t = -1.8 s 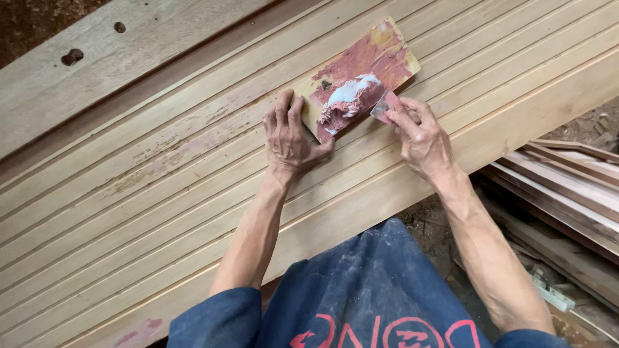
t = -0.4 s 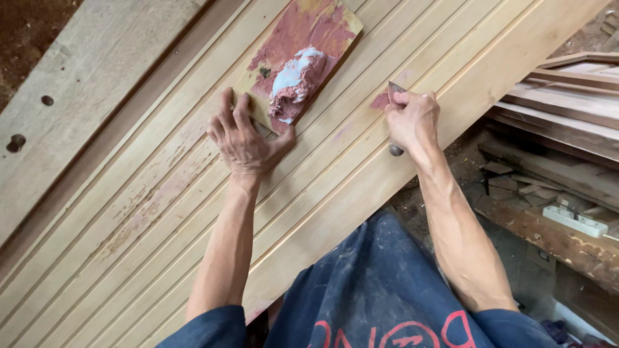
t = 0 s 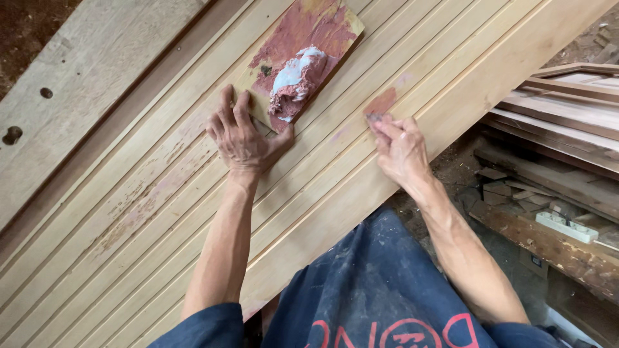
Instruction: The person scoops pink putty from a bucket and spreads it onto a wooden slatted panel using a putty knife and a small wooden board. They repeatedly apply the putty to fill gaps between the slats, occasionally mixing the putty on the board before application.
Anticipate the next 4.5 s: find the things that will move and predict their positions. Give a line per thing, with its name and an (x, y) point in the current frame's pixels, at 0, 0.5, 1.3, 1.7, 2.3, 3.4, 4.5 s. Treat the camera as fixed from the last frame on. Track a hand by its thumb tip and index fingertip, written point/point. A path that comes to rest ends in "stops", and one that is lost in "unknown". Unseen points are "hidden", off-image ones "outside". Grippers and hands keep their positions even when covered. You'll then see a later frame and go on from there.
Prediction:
small wooden board with pink putty: (299, 60) (303, 58) (292, 53) (291, 50) (288, 70) (277, 69) (280, 65)
putty knife: (379, 126) (411, 97) (386, 113) (386, 100) (393, 106) (356, 133) (419, 65)
left hand: (285, 124)/(246, 93) (284, 122)/(246, 90) (280, 123)/(239, 91) (279, 122)/(237, 90) (278, 138)/(235, 105) stops
right hand: (383, 139)/(381, 125) (404, 107)/(410, 97) (385, 130)/(385, 113) (381, 97)/(381, 100) (385, 102)/(384, 97) (349, 134)/(344, 126) (416, 59)/(417, 55)

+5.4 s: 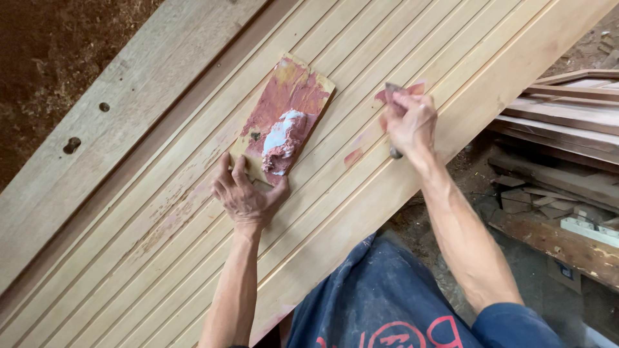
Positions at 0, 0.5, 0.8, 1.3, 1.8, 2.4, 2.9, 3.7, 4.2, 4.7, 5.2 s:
small wooden board with pink putty: (282, 118) (284, 120) (285, 121) (282, 120) (276, 123) (266, 127) (267, 135) (232, 198) (177, 213) (112, 209) (106, 213)
putty knife: (394, 106) (363, 148) (427, 110) (427, 96) (351, 164) (330, 175) (422, 108) (288, 175) (245, 208) (189, 121) (187, 122)
left hand: (281, 178)/(241, 156) (280, 178)/(242, 156) (281, 179)/(243, 157) (281, 183)/(241, 160) (277, 183)/(237, 162) (273, 180)/(230, 170) (249, 183)/(246, 164) (238, 255)/(248, 217) (182, 275)/(199, 237) (108, 266)/(132, 242) (97, 272)/(128, 244)
right hand: (386, 113)/(393, 100) (361, 149)/(362, 137) (427, 125)/(426, 106) (420, 98)/(422, 89) (344, 158)/(346, 154) (327, 163)/(327, 163) (412, 113)/(415, 93) (311, 180)/(291, 177) (260, 207)/(246, 207) (199, 133)/(185, 120) (196, 133)/(184, 124)

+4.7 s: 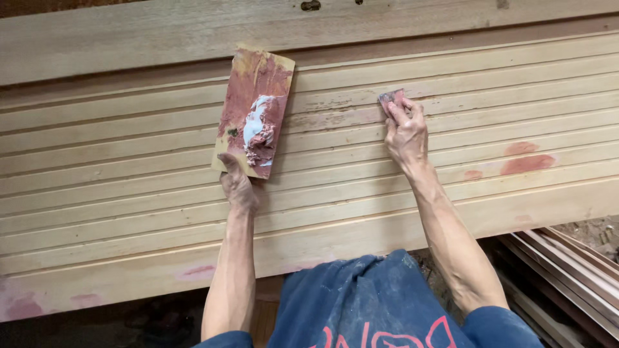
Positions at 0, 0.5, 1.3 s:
putty knife: (393, 105) (387, 103) (368, 103)
left hand: (223, 156)/(228, 147) (221, 156)/(228, 147) (221, 156)/(240, 163)
right hand: (390, 119)/(391, 101) (386, 116)/(383, 103) (364, 113)/(364, 100)

